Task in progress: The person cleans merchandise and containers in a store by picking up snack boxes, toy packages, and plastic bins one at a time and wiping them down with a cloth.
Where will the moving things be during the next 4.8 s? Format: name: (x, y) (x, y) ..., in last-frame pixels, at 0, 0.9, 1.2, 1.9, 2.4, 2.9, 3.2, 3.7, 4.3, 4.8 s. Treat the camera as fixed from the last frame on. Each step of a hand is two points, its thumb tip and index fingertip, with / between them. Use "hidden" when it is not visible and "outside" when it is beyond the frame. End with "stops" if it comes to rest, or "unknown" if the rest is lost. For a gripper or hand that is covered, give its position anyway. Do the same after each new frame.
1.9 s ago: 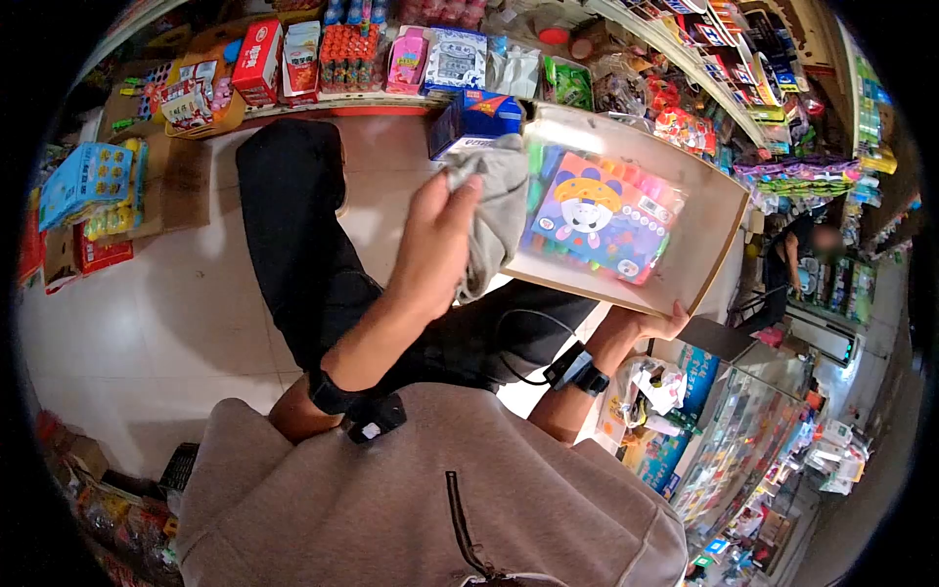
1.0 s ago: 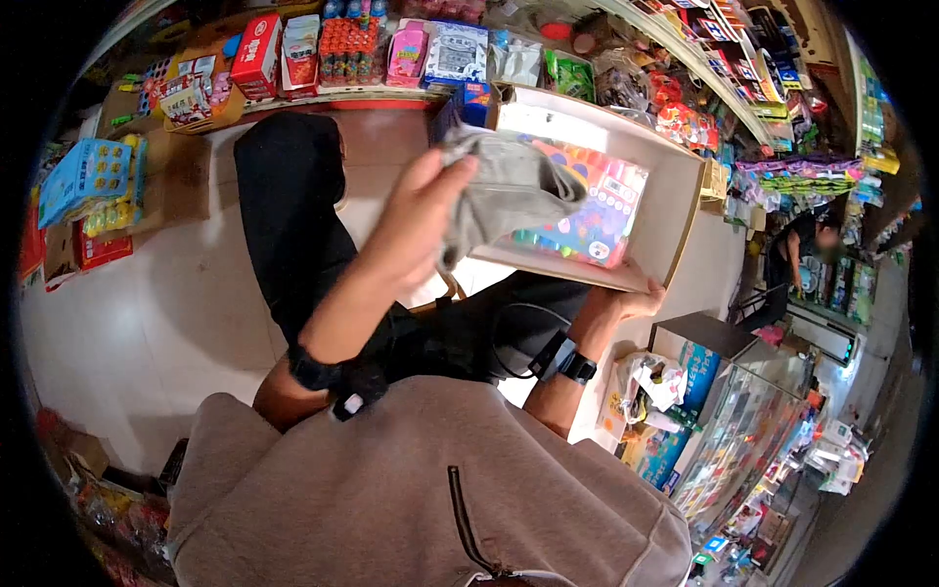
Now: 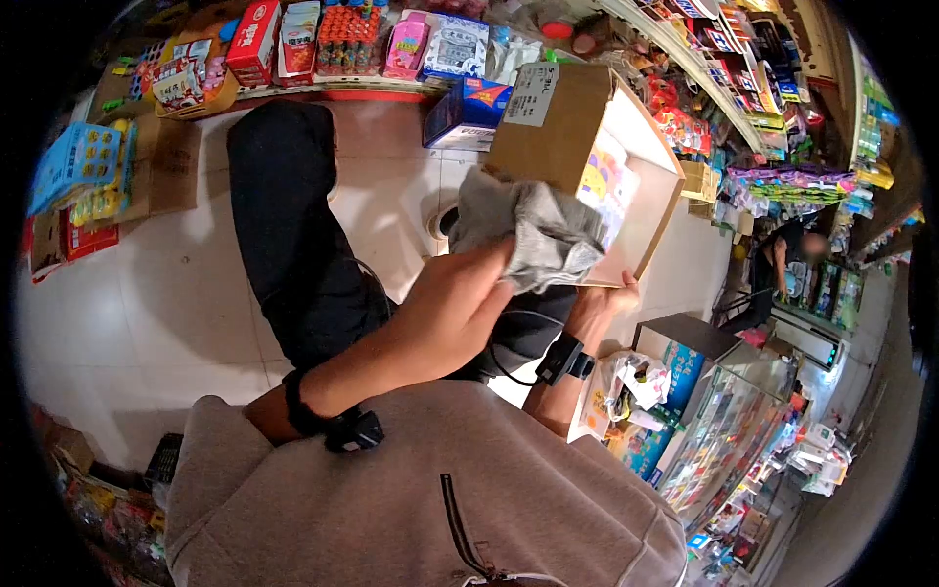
grey cleaning cloth: (534, 230) (523, 166) (444, 172) (464, 205) (463, 209) (442, 212) (443, 119) (520, 37) (542, 23) (524, 23)
open cardboard box with marker packs: (587, 173) (602, 182) (600, 186) (586, 179) (583, 169) (573, 152) (576, 107) (610, 45) (607, 35) (601, 36)
left hand: (512, 287)/(531, 251) (527, 212)/(522, 187) (406, 130)/(423, 110) (442, 193)/(452, 177) (491, 196)/(480, 193) (480, 160)/(462, 172) (491, 86)/(482, 93) (558, 6)/(545, 16) (576, 11)/(556, 8) (566, 10)/(543, 6)
right hand: (637, 271)/(626, 243) (645, 274)/(633, 245) (648, 279)/(639, 251) (655, 265)/(645, 234) (668, 255)/(662, 229) (634, 215)/(629, 200) (625, 162)/(613, 158) (650, 72)/(637, 89) (595, 42)/(599, 57) (597, 51)/(595, 63)

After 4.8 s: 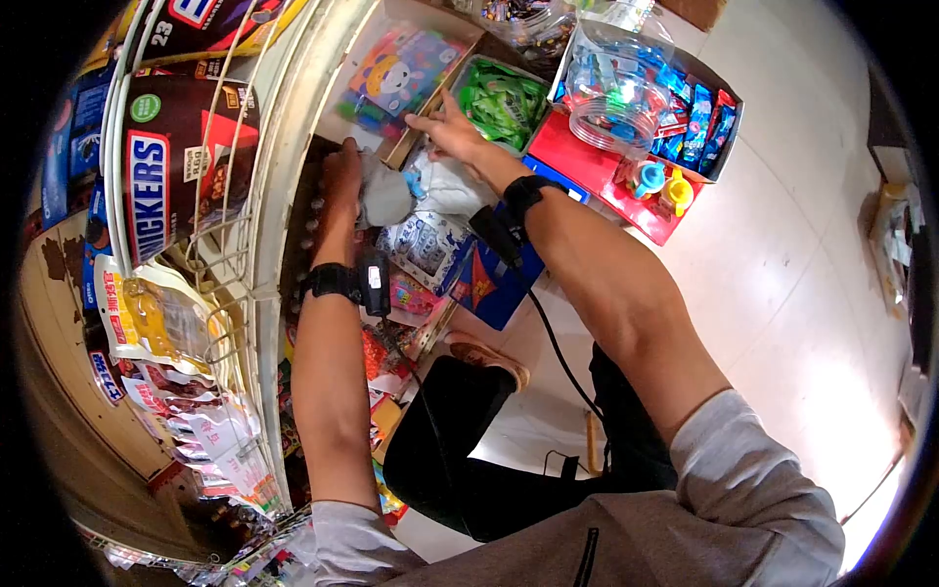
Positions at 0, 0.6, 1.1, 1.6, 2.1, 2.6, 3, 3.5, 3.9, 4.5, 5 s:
grey cleaning cloth: (383, 194) (447, 229) (442, 301) (428, 365) (445, 469) (460, 483) (459, 479) (458, 501) (465, 529) outside outside
open cardboard box with marker packs: (396, 81) (367, 113) (402, 127) (404, 115) (397, 110) (399, 116) (401, 133) (387, 141) (385, 160) (361, 180) (361, 180)
left hand: (356, 139)/(359, 155) (400, 183)/(424, 188) (426, 246)/(447, 249) (377, 334)/(399, 320) (395, 454)/(406, 437) (410, 472)/(422, 457) (412, 467)/(423, 454) (402, 494)/(419, 478) (405, 525)/(424, 510) outside outside
right hand: (410, 122)/(450, 89) (421, 122)/(423, 80) (424, 70)/(421, 45) (431, 63)/(443, 55) (420, 162)/(387, 127) (407, 211)/(388, 189) (416, 219)/(405, 214) (400, 244)/(381, 228) (399, 280)/(369, 258) (444, 527)/(442, 515) (448, 555)/(445, 545)

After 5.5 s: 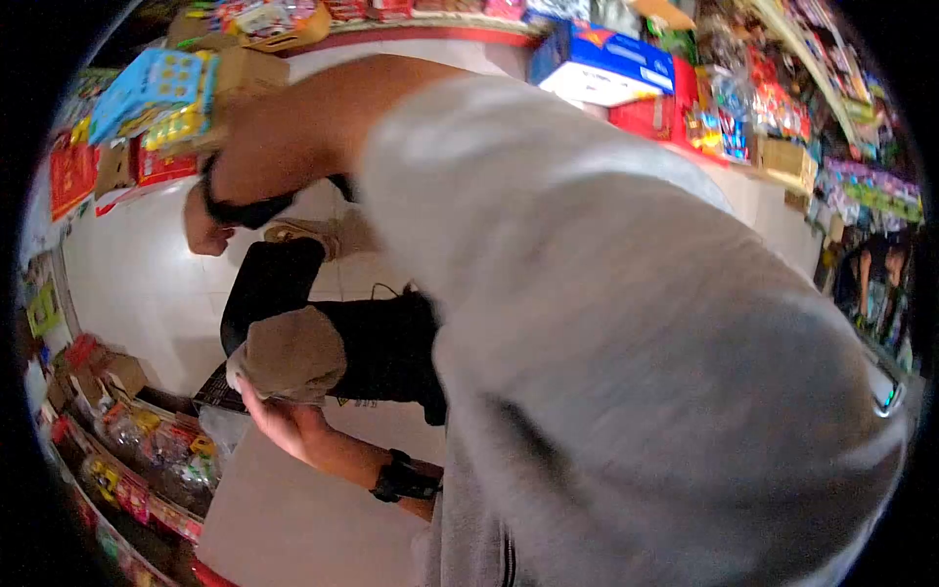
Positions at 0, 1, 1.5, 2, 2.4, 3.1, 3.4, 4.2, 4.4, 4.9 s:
grey cleaning cloth: (291, 355) (213, 246) (178, 232) (224, 412) (194, 286) (184, 264) (186, 274) (180, 278) (168, 267) (148, 223)
stool with yellow metal legs: (440, 232) (440, 232) (440, 232) (440, 232) (440, 232) (392, 269) (377, 260) (358, 172) stops
left hand: (256, 373)/(266, 352) (210, 253)/(200, 241) (176, 239)/(167, 240) (215, 423)/(211, 415) (185, 292)/(180, 285) (185, 271)/(183, 266) (185, 280)/(186, 273) (166, 276)/(172, 267) (158, 245)/(165, 258) (144, 210)/(138, 203)
right hand: (230, 263)/(236, 234) (223, 177)/(212, 157) (272, 125)/(288, 115) (457, 187)/(450, 182) (463, 190)/(465, 182) (381, 161)/(394, 153) (365, 160)/(379, 151) (334, 118)/(349, 111) (272, 108)/(279, 102) (228, 93)/(236, 69)

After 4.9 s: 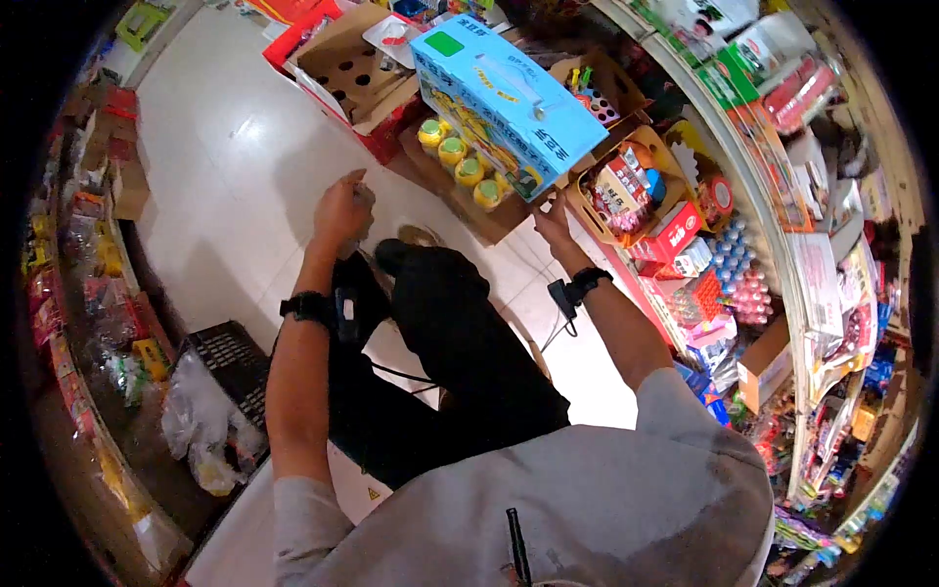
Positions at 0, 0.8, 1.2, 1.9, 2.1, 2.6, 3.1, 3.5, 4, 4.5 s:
grey cleaning cloth: (361, 213) (394, 183) (385, 199) stops
stack of brown carton, yellow bottles and blue drink box: (491, 129) (510, 141) (500, 147) (481, 145) (475, 145) (472, 140) (476, 143) (469, 149) (475, 148) (481, 148)
left hand: (372, 198)/(368, 173) (411, 153)/(405, 132) (401, 174)/(402, 158) (403, 185)/(406, 166) (404, 187)/(409, 166) (408, 183)/(413, 161) (411, 182)/(413, 160) (404, 183)/(404, 158) stops
right hand: (534, 202)/(553, 185) (520, 193)/(538, 184) (527, 197)/(545, 189) (547, 175)/(569, 171) (553, 175)/(571, 170) (554, 189)/(575, 177) (561, 205)/(577, 190) (588, 218)/(593, 207) (565, 200)/(575, 197) (559, 195)/(573, 194)

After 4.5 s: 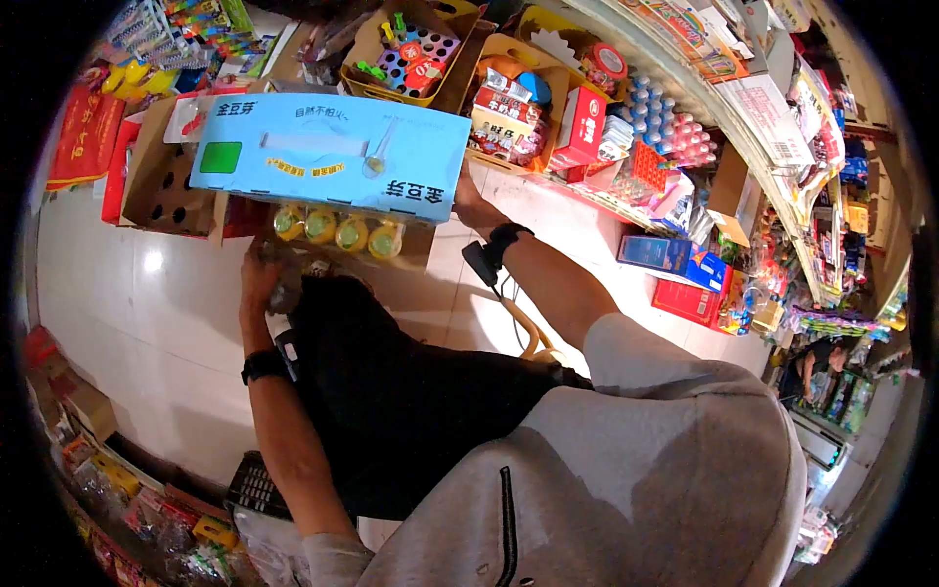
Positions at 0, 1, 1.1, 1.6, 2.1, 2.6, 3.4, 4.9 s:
grey cleaning cloth: (283, 282) (288, 295) (288, 294) (286, 295) (283, 292) (283, 300) stops
stack of brown carton, yellow bottles and blue drink box: (335, 173) (338, 180) (337, 179) (337, 181) (346, 200) (349, 205) (370, 220) (386, 221)
left hand: (289, 257)/(274, 231) (290, 269)/(280, 246) (291, 271)/(282, 248) (286, 267)/(280, 250) (289, 263)/(285, 240) (293, 269)/(292, 250) (307, 283)/(309, 265) (298, 281)/(301, 263)
right hand: (440, 165)/(455, 151) (445, 131)/(436, 109) (440, 134)/(430, 115) (431, 148)/(426, 137) (460, 174)/(455, 166) (463, 177)/(460, 169) (584, 190)/(572, 189) (484, 197)/(485, 178)

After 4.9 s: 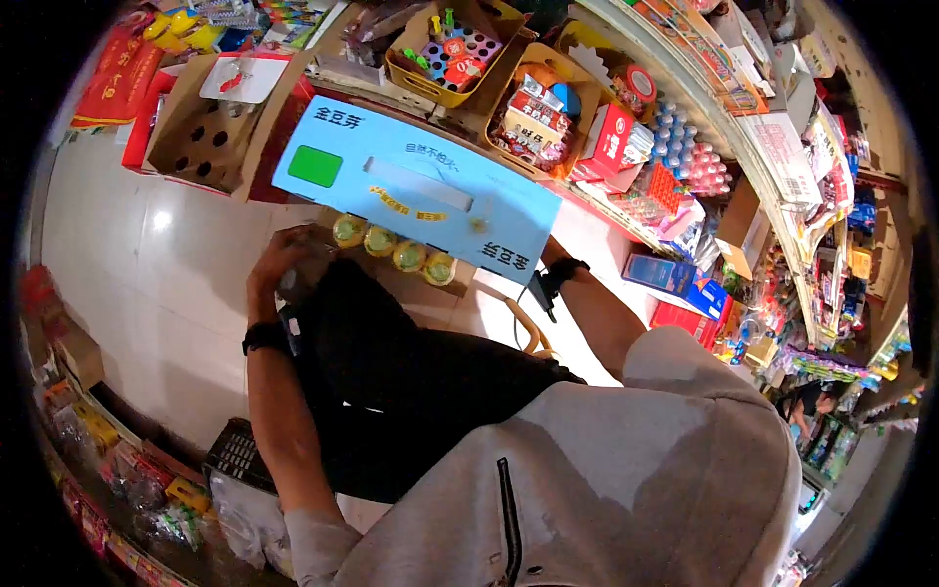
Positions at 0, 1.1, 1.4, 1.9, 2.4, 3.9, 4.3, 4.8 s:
grey cleaning cloth: (301, 271) (313, 248) (268, 253) (260, 288) (267, 302) (314, 211) (303, 241) (291, 232)
stack of brown carton, yellow bottles and blue drink box: (411, 203) (566, 240) (566, 240) (581, 226) (607, 241) (649, 265) stops
yellow plastic basket with candy display: (452, 53) (452, 53) (452, 53) (452, 53) (452, 53) (447, 64) (447, 74) (442, 83)
left hand: (316, 247)/(321, 231) (331, 235)/(336, 214) (280, 227)/(277, 200) (268, 268)/(262, 239) (281, 281)/(275, 251) (325, 204)/(321, 178) (315, 222)/(307, 192) (303, 207)/(292, 194)
right hand: (507, 194)/(510, 177) (607, 298)/(601, 305) (541, 322)/(543, 327) (452, 241)/(451, 224) (481, 256)/(482, 229) (441, 119)/(461, 114) (450, 130)/(452, 122) (462, 136)/(458, 127)

